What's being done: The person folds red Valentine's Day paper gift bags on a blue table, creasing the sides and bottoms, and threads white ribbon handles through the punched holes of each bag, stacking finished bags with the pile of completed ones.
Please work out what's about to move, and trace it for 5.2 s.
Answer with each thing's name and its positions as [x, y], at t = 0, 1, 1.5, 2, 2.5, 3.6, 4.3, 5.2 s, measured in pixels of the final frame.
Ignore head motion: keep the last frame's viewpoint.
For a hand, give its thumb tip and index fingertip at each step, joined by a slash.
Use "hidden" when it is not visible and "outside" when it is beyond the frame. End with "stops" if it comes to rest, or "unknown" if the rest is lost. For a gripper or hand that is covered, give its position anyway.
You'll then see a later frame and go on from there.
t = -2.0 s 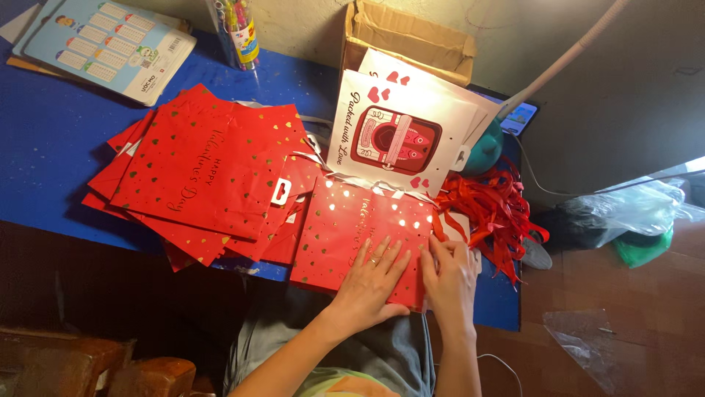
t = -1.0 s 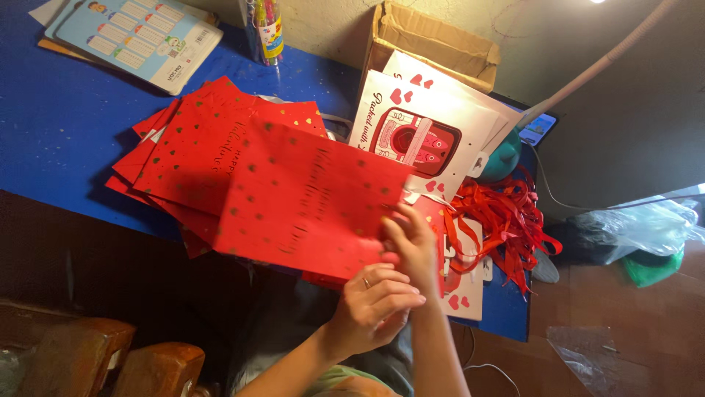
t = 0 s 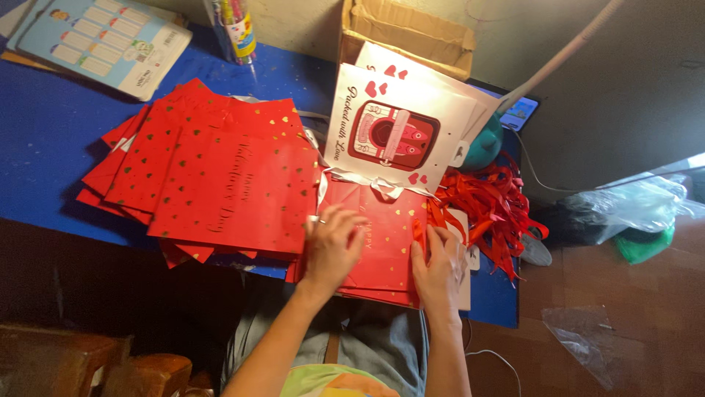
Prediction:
red Valentine's gift bag with gold hearts: [358, 243] [331, 239] [326, 239] [322, 241] [320, 241] [318, 241] [311, 241] [307, 238]
red ribbon handle: hidden [381, 228] [377, 227] [371, 232] [369, 234] [356, 227] [350, 234] [338, 243]
left hand: [360, 230]/[361, 220] [390, 234]/[387, 221] [379, 234]/[380, 217] [375, 236]/[378, 218] [370, 236]/[374, 220] [364, 229]/[360, 221] [362, 225]/[359, 214] [346, 219]/[342, 215]
right hand: [416, 245]/[430, 226] [401, 242]/[408, 216] [389, 238]/[387, 220] [389, 236]/[384, 238] [386, 235]/[383, 230] [381, 236]/[379, 234] [374, 234]/[371, 233] [372, 233]/[372, 221]

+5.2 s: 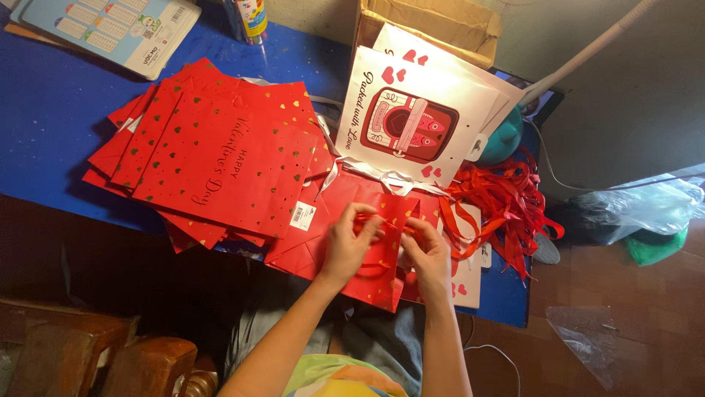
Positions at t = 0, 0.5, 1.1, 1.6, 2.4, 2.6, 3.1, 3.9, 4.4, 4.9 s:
red ribbon handle: [369, 243] [367, 243] [364, 234] [367, 238] [342, 219] [343, 218] [342, 219] [331, 212] [338, 210] [339, 216]
left hand: [379, 219]/[375, 215] [373, 215]/[370, 219] [377, 223]/[376, 216] [387, 232]/[385, 227] [385, 262]/[372, 255] [387, 259]/[375, 251] [387, 262]/[365, 255] [382, 262]/[368, 255] [379, 260]/[367, 255] [376, 262]/[364, 257]
right hand: [403, 234]/[403, 222] [407, 232]/[402, 227] [400, 234]/[397, 229] [402, 233]/[400, 228] [402, 242]/[399, 233] [398, 256]/[395, 244] [386, 263]/[387, 255] [399, 257]/[397, 255] [392, 259]/[393, 256] [389, 265]/[390, 257]

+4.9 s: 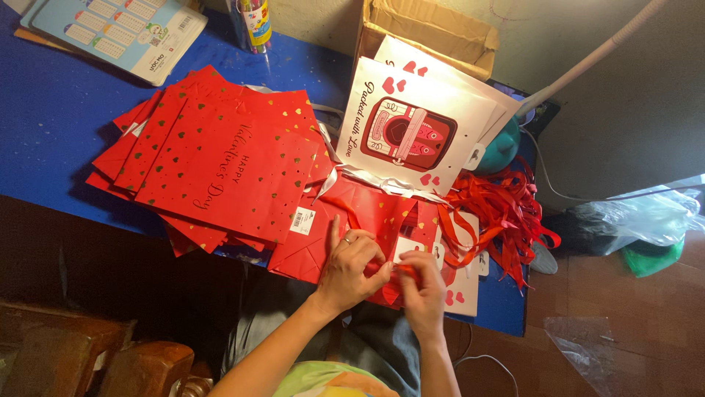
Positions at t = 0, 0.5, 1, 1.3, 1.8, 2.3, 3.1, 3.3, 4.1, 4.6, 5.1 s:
red ribbon handle: [352, 221] [378, 267] [403, 280] [399, 279] [397, 278] [406, 276] [400, 283] [401, 283] [398, 286] [397, 278] [426, 243]
left hand: [390, 266]/[377, 261] [387, 266]/[375, 262] [385, 266]/[372, 263] [385, 266]/[372, 261] [382, 267]/[370, 261] [382, 265]/[370, 261] [379, 268]/[374, 257] [373, 267]/[373, 261] [372, 269]/[367, 263] [375, 266]/[366, 251] [370, 259]/[363, 250]
right hand: [401, 269]/[403, 261] [394, 268]/[398, 265] [393, 269]/[395, 264] [388, 275]/[391, 263] [386, 275]/[393, 264] [393, 274]/[399, 262] [385, 272]/[387, 264] [387, 271]/[389, 265] [386, 276]/[388, 264] [392, 268]/[389, 260] [438, 238]/[439, 224]

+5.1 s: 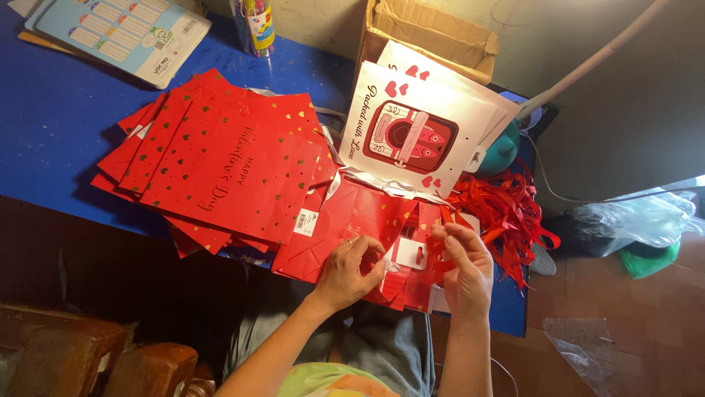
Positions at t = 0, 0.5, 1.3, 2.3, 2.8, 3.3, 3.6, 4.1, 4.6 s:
red Valentine's gift bag with gold hearts: [342, 241] [341, 240] [339, 241] [339, 240] [338, 240] [336, 239] [334, 236] [359, 230] [327, 225]
red ribbon handle: [438, 245] [495, 235] [550, 209] [460, 222] hidden hidden hidden hidden hidden
left hand: [384, 261]/[376, 252] [386, 264]/[380, 251] [384, 263]/[379, 249] [384, 264]/[379, 249] [384, 266]/[379, 251] [360, 243]/[367, 227] [349, 222]/[360, 196] [399, 306]/[411, 314] [374, 219]/[366, 200]
right hand: [450, 239]/[451, 225] [555, 221]/[558, 215] [574, 201]/[575, 197] [472, 222]/[474, 216] [439, 211]/[440, 191] [433, 254]/[406, 226] [423, 257]/[401, 242] [449, 209]/[445, 208] [407, 232]/[387, 223]

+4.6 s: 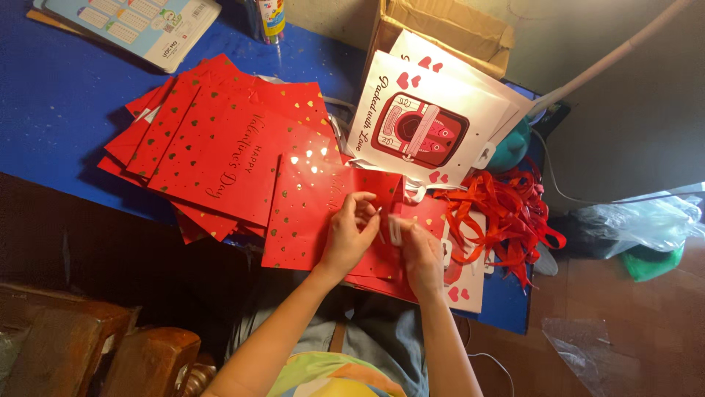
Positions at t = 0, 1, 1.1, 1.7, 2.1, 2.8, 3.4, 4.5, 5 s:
red Valentine's gift bag with gold hearts: [334, 218] [332, 227] [331, 232] [317, 222] stops
white ribbon handle: [379, 224] [375, 257] [373, 259] [383, 254] [366, 229] [360, 222] [343, 213] [359, 231] [358, 233]
left hand: [381, 214]/[374, 195] [387, 238]/[394, 228] [384, 238]/[394, 227] [376, 236]/[384, 215] [371, 228]/[373, 210] [357, 213]/[357, 208] [355, 209]/[355, 204] [371, 232]/[373, 220] [354, 235]/[363, 222]
right hand: [414, 228]/[395, 219] [391, 239]/[394, 231] [399, 235]/[395, 232] [399, 248]/[388, 236] [396, 235]/[386, 230] [390, 236]/[382, 234] [391, 235]/[382, 235] [387, 246]/[381, 236] [389, 234]/[383, 229]

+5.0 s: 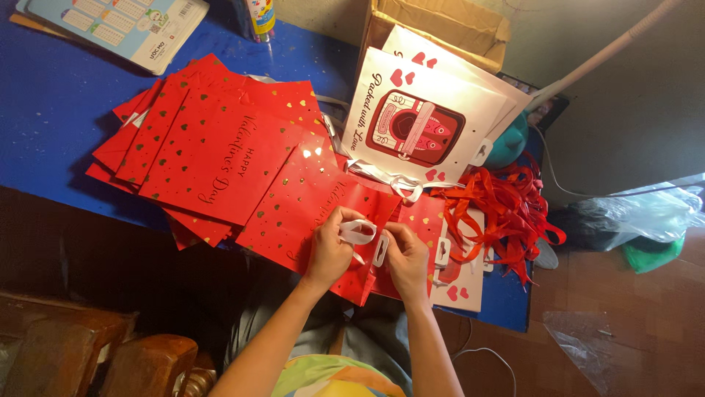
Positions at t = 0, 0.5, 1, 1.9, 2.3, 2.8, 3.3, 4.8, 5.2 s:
red Valentine's gift bag with gold hearts: [318, 221] [319, 221] [320, 220] [319, 206] stops
white ribbon handle: [355, 232] [352, 228] [304, 211] [309, 214] [309, 214] [324, 212] [381, 236] [389, 226] [391, 223]
left hand: [352, 233]/[360, 220] [355, 227]/[357, 218] [360, 239]/[361, 215] [376, 240]/[361, 240] stops
right hand: [386, 231]/[380, 226] [384, 232]/[381, 228] [382, 237]/[395, 210] [380, 251]/[381, 232] [380, 241]/[381, 238] [380, 243]/[381, 240] [386, 238]/[387, 233] [384, 238]/[386, 234] [378, 243]/[380, 238]

